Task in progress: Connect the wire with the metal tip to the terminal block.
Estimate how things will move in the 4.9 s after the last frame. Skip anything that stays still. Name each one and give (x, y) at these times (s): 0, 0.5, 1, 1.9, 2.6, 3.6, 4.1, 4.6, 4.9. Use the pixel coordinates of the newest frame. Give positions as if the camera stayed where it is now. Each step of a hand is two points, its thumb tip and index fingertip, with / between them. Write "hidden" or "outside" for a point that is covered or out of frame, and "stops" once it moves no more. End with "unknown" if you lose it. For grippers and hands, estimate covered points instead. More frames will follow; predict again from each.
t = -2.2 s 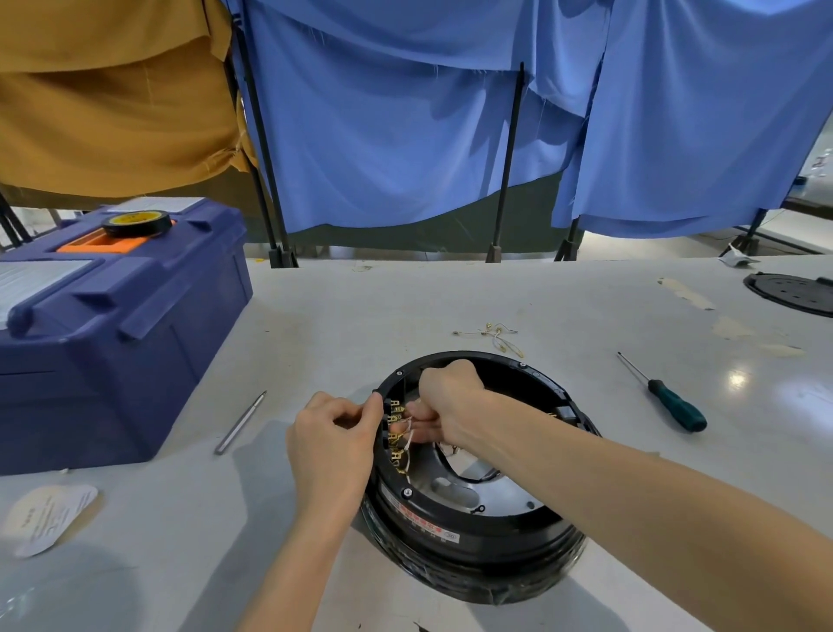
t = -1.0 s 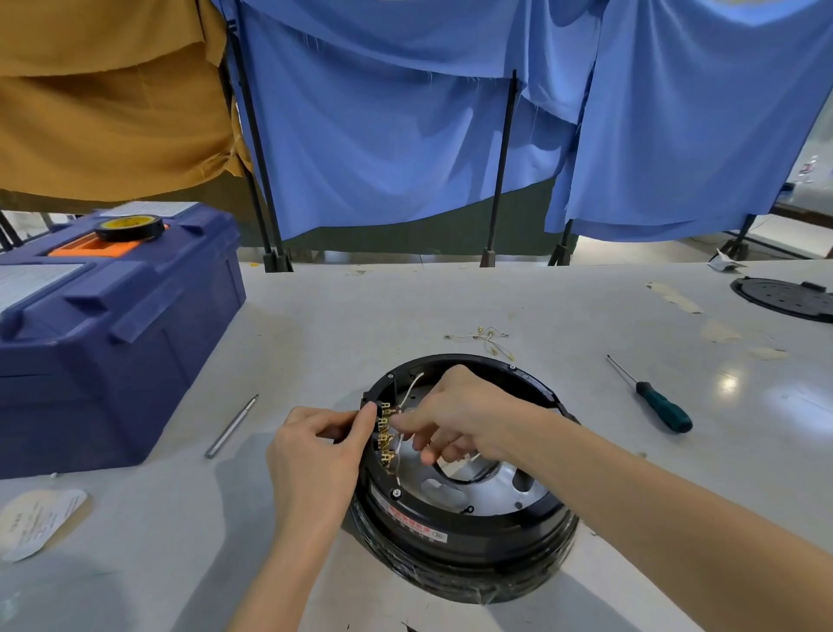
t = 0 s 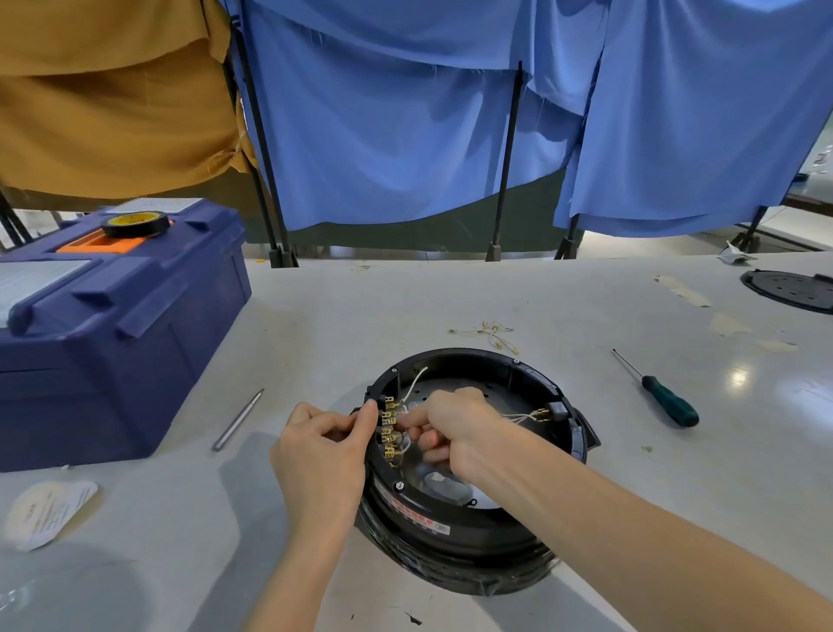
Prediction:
left hand: (373, 399)/(371, 420) (371, 398)/(369, 423) (370, 399)/(371, 428) (381, 412)/(371, 433) (373, 413)/(372, 442) (369, 417)/(371, 460) (373, 434)/(368, 468) (371, 437)/(368, 468) (377, 441)/(374, 470)
right hand: (403, 430)/(400, 427) (403, 431)/(410, 427) (398, 432)/(403, 429) (392, 443)/(414, 448) (398, 443)/(403, 440) (406, 445)/(401, 450) (395, 463)/(409, 467) (404, 458)/(404, 471) (402, 466)/(404, 468)

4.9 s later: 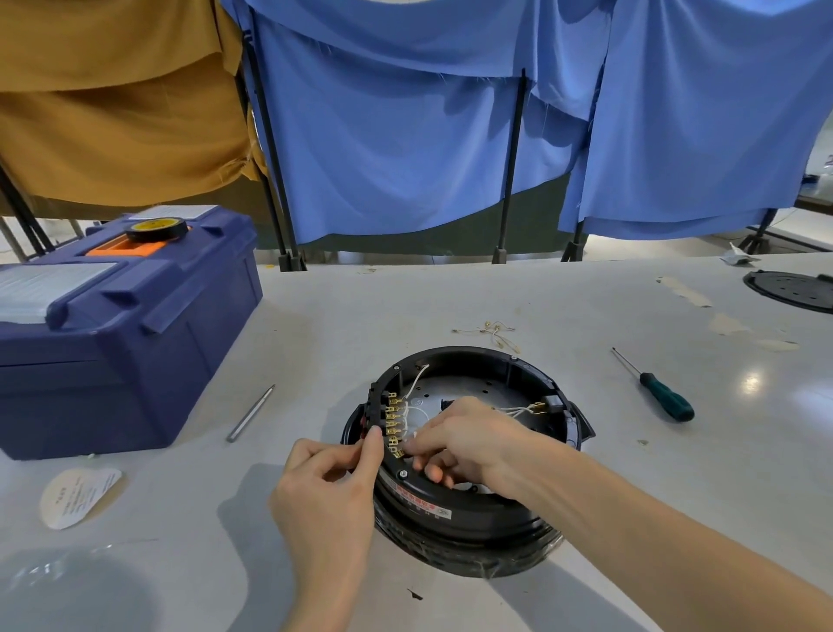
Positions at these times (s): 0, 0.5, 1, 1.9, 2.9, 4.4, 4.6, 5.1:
white wire with brass ring tip: (498, 336) (498, 336) (498, 336) (498, 336) (500, 332) (493, 315) (462, 328) (440, 360)
left hand: (381, 429)/(378, 456) (374, 427)/(378, 459) (373, 429)/(377, 460) (364, 394)/(365, 413) (405, 358)/(414, 349) (411, 335)/(409, 320) (425, 323)/(428, 319) (404, 334)/(412, 329)
right hand: (405, 454)/(407, 456) (401, 449)/(409, 454) (401, 451)/(409, 455) (437, 393)/(438, 418) (513, 344)/(502, 351) (499, 321)/(496, 328) (470, 334)/(472, 340) (449, 363)/(446, 374)

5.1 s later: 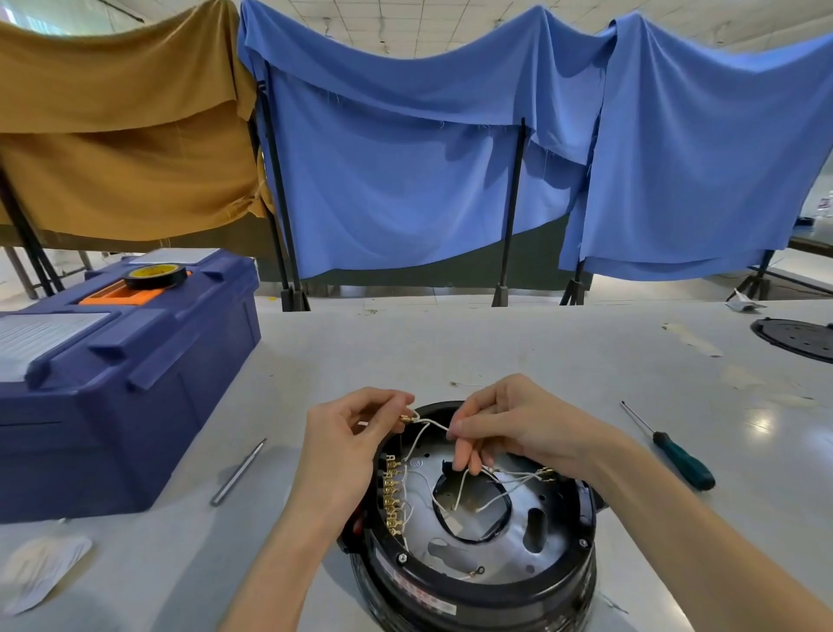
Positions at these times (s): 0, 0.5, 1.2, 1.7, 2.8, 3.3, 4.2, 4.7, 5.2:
white wire with brass ring tip: (440, 425) (435, 415) (436, 423) (420, 444) (410, 455) (408, 455) (419, 445) (405, 456) hidden
left hand: (402, 397)/(411, 393) (416, 415)/(427, 416) (427, 432)/(437, 445) (378, 438)/(370, 434) (372, 442)/(378, 460) (372, 442)/(379, 464) (374, 452)/(378, 462) (375, 463)/(375, 473) (371, 462)/(376, 480)
right hand: (449, 429)/(447, 440) (438, 410)/(431, 416) (436, 421)/(433, 428) (417, 457)/(419, 456) (413, 465)/(411, 464) (417, 460)/(409, 462) (411, 453)/(411, 428) (390, 476)/(399, 472) (417, 467)/(405, 467)

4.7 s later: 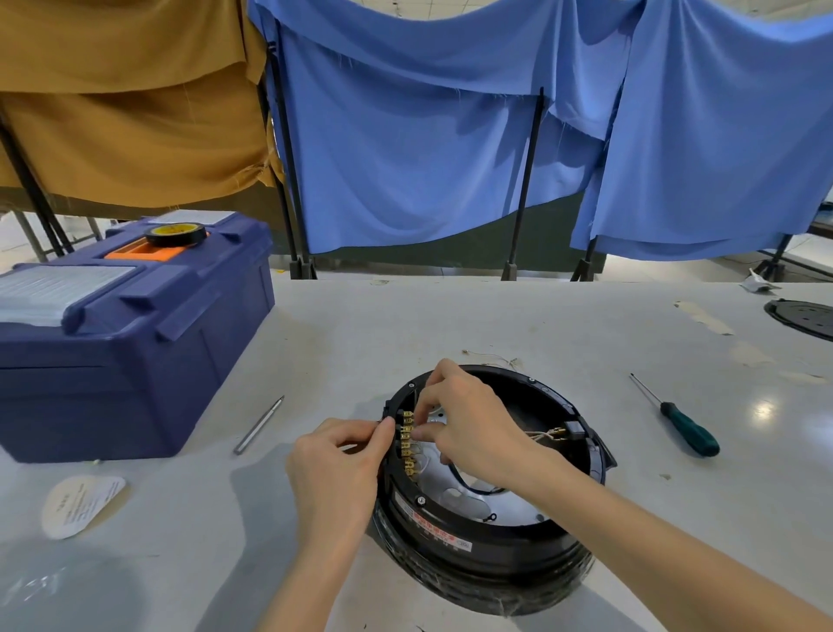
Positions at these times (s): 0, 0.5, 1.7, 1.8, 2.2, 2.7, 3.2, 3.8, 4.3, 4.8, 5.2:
white wire with brass ring tip: (422, 413) hidden (439, 406) stops
white wire with metal tips: (512, 362) (512, 362) (512, 362) (512, 362) (504, 364) (497, 329) (442, 378) (435, 396) (437, 402) (425, 435) (420, 442)
left hand: (394, 416)/(395, 425) (390, 416)/(396, 431) (397, 376)/(402, 373) (407, 371)/(411, 366) (412, 376)/(421, 371) (412, 374)/(418, 368) (434, 379)/(438, 372) (424, 396)/(429, 385) (418, 414)/(423, 424) (394, 426)/(392, 436) (384, 425)/(381, 464)
right hand: (407, 430)/(416, 426) (433, 424)/(422, 421) (509, 334)/(506, 339) (527, 343)/(518, 342) (501, 371)/(496, 367) (491, 329)/(493, 332) (442, 375)/(441, 382) (436, 391)/(439, 390) (426, 418)/(428, 422) (412, 439)/(413, 437) (409, 440)/(411, 441)

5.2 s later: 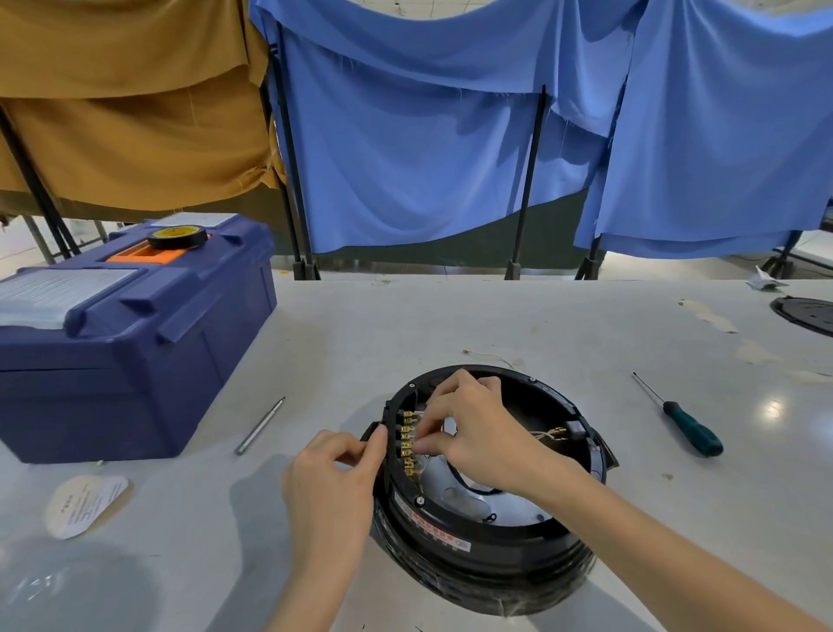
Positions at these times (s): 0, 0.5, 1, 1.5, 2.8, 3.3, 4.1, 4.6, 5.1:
white wire with metal tips: (488, 354) (488, 354) (491, 355) (494, 355) (446, 392) (450, 404) (460, 395) (434, 439) (423, 456)
left hand: (383, 426)/(380, 465) (382, 432)/(386, 475) (382, 418)/(377, 459) (410, 380)/(420, 378) (434, 388)/(430, 373) (445, 407)/(444, 382) (424, 387)/(431, 420) (393, 421)/(391, 428) (383, 440)/(383, 485)
right hand: (408, 441)/(410, 442) (417, 438)/(408, 445) (413, 405)/(416, 407) (503, 352)/(491, 357) (451, 389)/(449, 386) (458, 407)/(454, 407) (432, 403)/(430, 398) (429, 444)/(426, 446) (420, 460)/(425, 469)

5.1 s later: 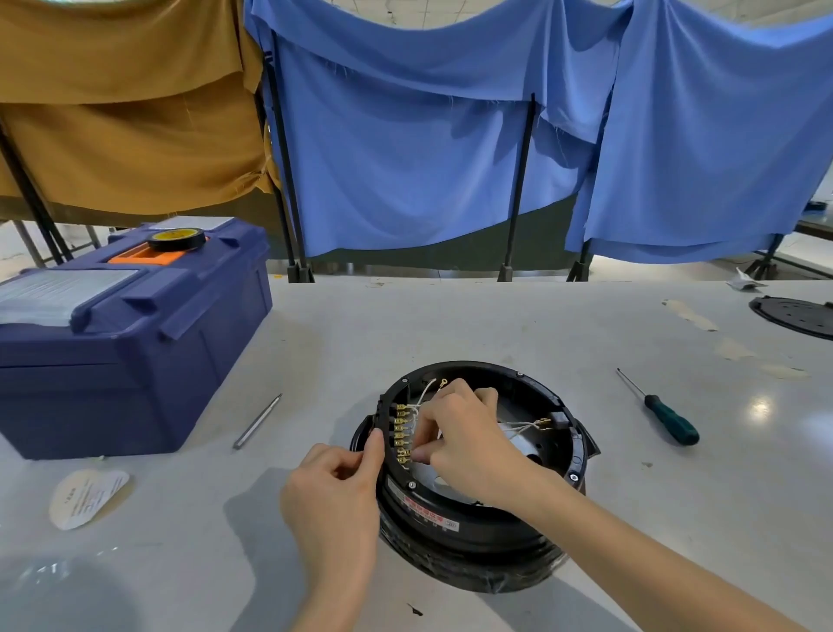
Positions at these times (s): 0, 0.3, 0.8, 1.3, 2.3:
round black cooker base: (472, 473) (472, 473) (472, 472) (472, 472) (444, 421)
white wire with metal tips: (415, 446) (414, 445) (412, 447) (410, 447) (401, 391)
left hand: (376, 430)/(376, 472) (375, 433)/(372, 481) (375, 436)/(370, 486) (375, 437)/(370, 482) (348, 374)/(350, 420)
right hand: (412, 450)/(416, 457) (416, 447)/(416, 457) (425, 438)/(411, 442) (408, 438)/(402, 440) (510, 367)/(501, 350)

